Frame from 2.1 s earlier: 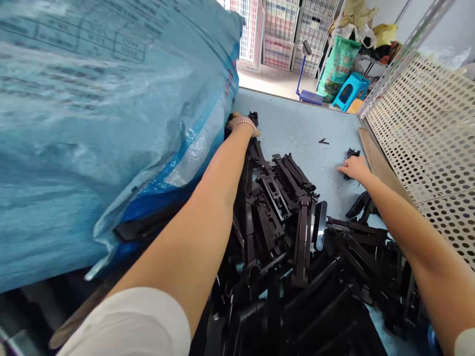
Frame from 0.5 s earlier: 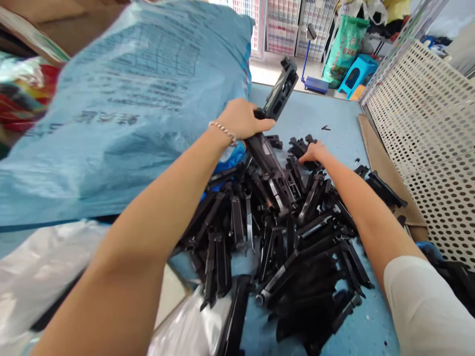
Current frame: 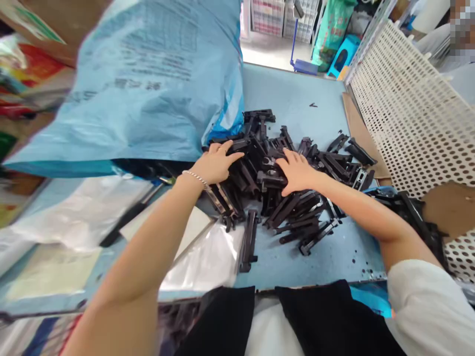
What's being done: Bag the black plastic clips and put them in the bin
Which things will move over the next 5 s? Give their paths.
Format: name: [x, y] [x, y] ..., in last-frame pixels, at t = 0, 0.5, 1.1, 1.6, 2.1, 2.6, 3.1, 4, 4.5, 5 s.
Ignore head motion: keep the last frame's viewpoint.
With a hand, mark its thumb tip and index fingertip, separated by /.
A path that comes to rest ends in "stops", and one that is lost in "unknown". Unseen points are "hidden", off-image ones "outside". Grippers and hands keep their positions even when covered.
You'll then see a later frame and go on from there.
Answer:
pair of black plastic clips: hidden hidden [309, 229] [339, 238] [292, 262] [285, 258] [305, 260] [323, 277] stops
pair of black plastic clips: hidden hidden hidden hidden hidden hidden hidden [288, 268] [266, 255] [277, 263]
bunch of black plastic clips: [275, 174] [280, 198] hidden hidden hidden hidden hidden hidden hidden hidden
black plastic clip: [249, 240] [252, 232] [228, 155] hidden hidden hidden hidden hidden hidden hidden
left hand: [227, 169]/[243, 154] [250, 249]/[249, 225] [242, 176]/[240, 156] [291, 243]/[292, 216] [302, 282]/[301, 267] [293, 262]/[294, 258] [307, 258]/[304, 245] [298, 265]/[295, 264] [283, 270]/[272, 246] [279, 249]/[279, 234]
right hand: [286, 192]/[277, 160] [312, 228]/[299, 220] [314, 234]/[308, 225] [347, 232]/[341, 220] [313, 254]/[304, 248] [298, 274]/[299, 275] [323, 249]/[319, 250] [303, 250]/[301, 252] [275, 310]/[282, 306] [342, 209]/[344, 200]

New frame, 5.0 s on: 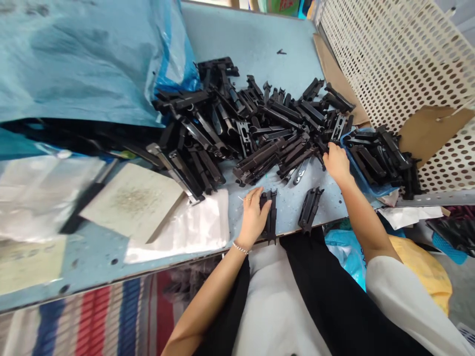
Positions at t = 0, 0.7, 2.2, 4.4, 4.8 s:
pair of black plastic clips: [268, 215] [281, 224] stops
pair of black plastic clips: [324, 153] [337, 153] [276, 209] [248, 220] [262, 217]
left hand: [268, 201]/[265, 188] [289, 173]/[297, 162] [277, 195]/[285, 204] [239, 208]/[240, 198] [262, 211]/[253, 193]
right hand: [325, 154]/[326, 146] [333, 162]/[330, 153] [289, 189]/[290, 180] [299, 170]/[301, 168] [322, 164]/[326, 152]

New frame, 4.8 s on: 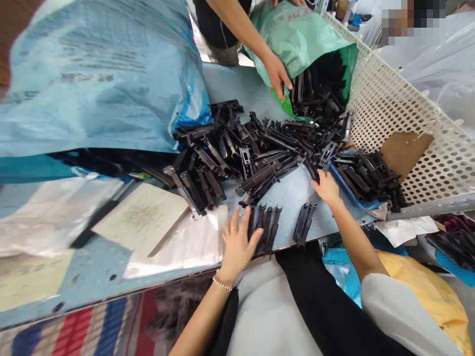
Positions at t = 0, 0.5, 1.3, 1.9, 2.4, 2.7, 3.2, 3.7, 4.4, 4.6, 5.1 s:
pair of black plastic clips: [312, 171] [280, 199] [251, 215] [244, 231] [252, 222] stops
pair of black plastic clips: hidden hidden hidden hidden hidden hidden [304, 179] [275, 189] [252, 199] [253, 201] [227, 203]
left hand: [258, 225]/[250, 208] [279, 206]/[271, 188] [251, 197]/[259, 203] [241, 222]/[239, 209] [255, 212]/[247, 198] [257, 210]/[250, 196] [255, 208]/[251, 193] [278, 188]/[282, 179] [252, 190]/[258, 191] [248, 185]/[256, 194] [232, 202]/[228, 188]
right hand: [313, 181]/[316, 171] [295, 208]/[293, 193] [260, 239]/[269, 238] [264, 185]/[247, 169] [287, 138]/[293, 129] [299, 131]/[302, 129] [289, 162]/[291, 152] [275, 156]/[268, 148] [259, 224]/[265, 219] [257, 229]/[264, 222] [280, 209]/[286, 207]

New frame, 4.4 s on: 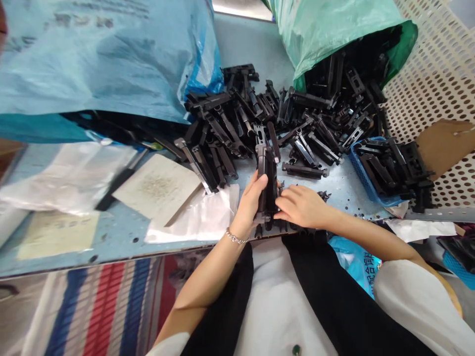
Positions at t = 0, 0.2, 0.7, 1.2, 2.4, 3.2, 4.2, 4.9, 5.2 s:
pair of black plastic clips: [264, 207] [264, 207] [264, 207] [264, 207] [264, 207] [264, 207] [267, 209] [229, 226] [231, 223]
pair of black plastic clips: [267, 185] [268, 187] [241, 186] [244, 219] [200, 192] [214, 225] hidden hidden hidden
small clear plastic bag: hidden hidden hidden hidden hidden hidden [210, 215] [196, 221] [196, 219]
left hand: [269, 176]/[274, 176] [264, 169]/[272, 180] [246, 186]/[242, 170] [246, 215]/[250, 210] [200, 226]/[201, 229] [220, 258]/[219, 232] [214, 212]/[215, 216] [192, 218]/[182, 224] [183, 223]/[191, 218]
right hand: [273, 212]/[279, 207] [271, 217]/[277, 210] [294, 198]/[300, 196] [301, 214]/[297, 196] [209, 209]/[212, 208] [227, 230]/[227, 239] [280, 216]/[275, 202] [234, 236]/[241, 232] [240, 226]/[240, 226]

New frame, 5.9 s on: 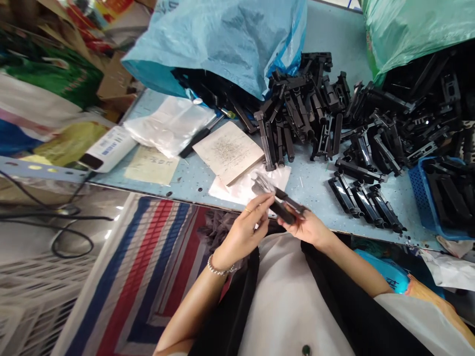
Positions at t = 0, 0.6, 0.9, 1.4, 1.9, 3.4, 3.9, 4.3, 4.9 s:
pair of black plastic clips: [367, 203] [367, 203] [367, 203] [367, 203] [367, 203] [367, 203] [362, 195] [325, 198] [324, 202]
pair of black plastic clips: [344, 195] [344, 195] [344, 195] [339, 187] [306, 194] [281, 195] [230, 238] [239, 239] hidden
pair of black plastic clips: [281, 201] [298, 205] [289, 199] [244, 244] hidden hidden hidden hidden hidden
small clear plastic bag: [263, 188] [267, 184] [278, 189] [237, 248] hidden hidden hidden hidden hidden
small clear plastic bag: hidden hidden hidden hidden [266, 187] [280, 188] [215, 226] [227, 228] hidden
left hand: [263, 215]/[273, 193] [261, 212]/[257, 191] [280, 230]/[288, 216] [240, 246]/[245, 241] [267, 189]/[268, 191] [284, 229]/[296, 210] [236, 251]/[241, 245] [240, 247]/[243, 246] [269, 186]/[266, 190]
right hand: [283, 206]/[283, 206] [294, 215]/[297, 220] [290, 208]/[292, 212] [328, 193]/[329, 182] [315, 209]/[310, 205] [282, 207]/[281, 207] [356, 201]/[358, 190] [331, 210]/[318, 209] [329, 209]/[326, 209]

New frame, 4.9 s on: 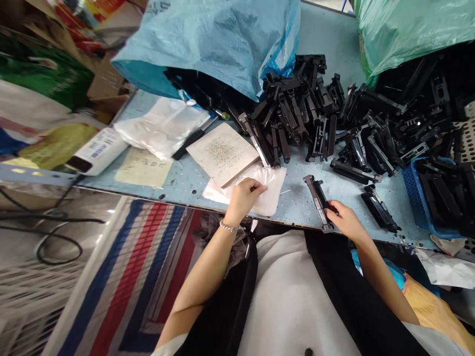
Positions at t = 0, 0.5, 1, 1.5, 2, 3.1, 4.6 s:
pair of black plastic clips: [380, 210] [380, 210] [380, 210] [380, 210] [373, 201] [274, 199] hidden
pair of black plastic clips: [319, 203] [292, 197] [282, 198] [274, 203] hidden hidden hidden
left hand: [264, 187]/[261, 191] [261, 188]/[252, 185] [242, 190]/[253, 177] [274, 232]/[290, 212] unknown
right hand: [324, 209]/[322, 209] [292, 205]/[291, 209] [286, 206]/[279, 209] [277, 214]/[275, 213] [370, 204]/[373, 195] [283, 211]/[284, 211] [336, 175]/[334, 166]

